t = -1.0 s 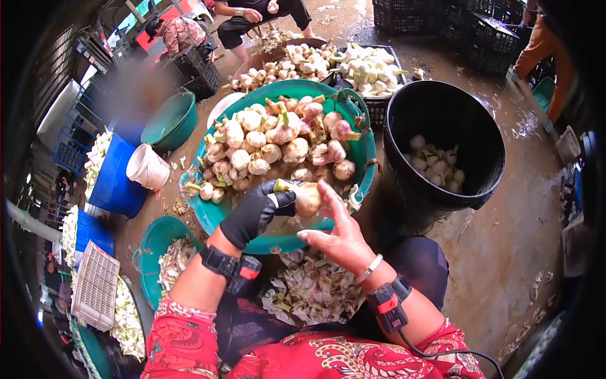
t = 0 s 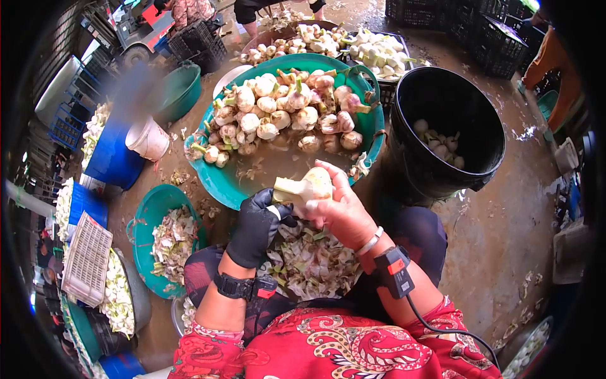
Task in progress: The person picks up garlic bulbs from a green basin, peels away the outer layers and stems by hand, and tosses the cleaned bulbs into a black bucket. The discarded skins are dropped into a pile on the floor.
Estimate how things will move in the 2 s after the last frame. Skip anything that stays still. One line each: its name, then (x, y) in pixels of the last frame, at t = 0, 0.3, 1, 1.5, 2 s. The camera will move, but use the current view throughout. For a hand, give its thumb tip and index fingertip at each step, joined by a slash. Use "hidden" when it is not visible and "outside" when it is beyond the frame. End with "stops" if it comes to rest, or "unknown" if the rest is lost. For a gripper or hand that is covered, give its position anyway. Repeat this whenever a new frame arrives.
garlic bulb: (313, 188) (312, 204) (304, 215) (271, 165) hidden
left hand: (288, 208)/(294, 194) (273, 206)/(279, 195) (275, 208)/(280, 200) (237, 161)/(253, 155) (331, 143)/(332, 119)
right hand: (317, 194)/(315, 173) (326, 198)/(300, 200) (319, 181)/(319, 171) (301, 260)/(298, 254) (329, 210)/(330, 208)

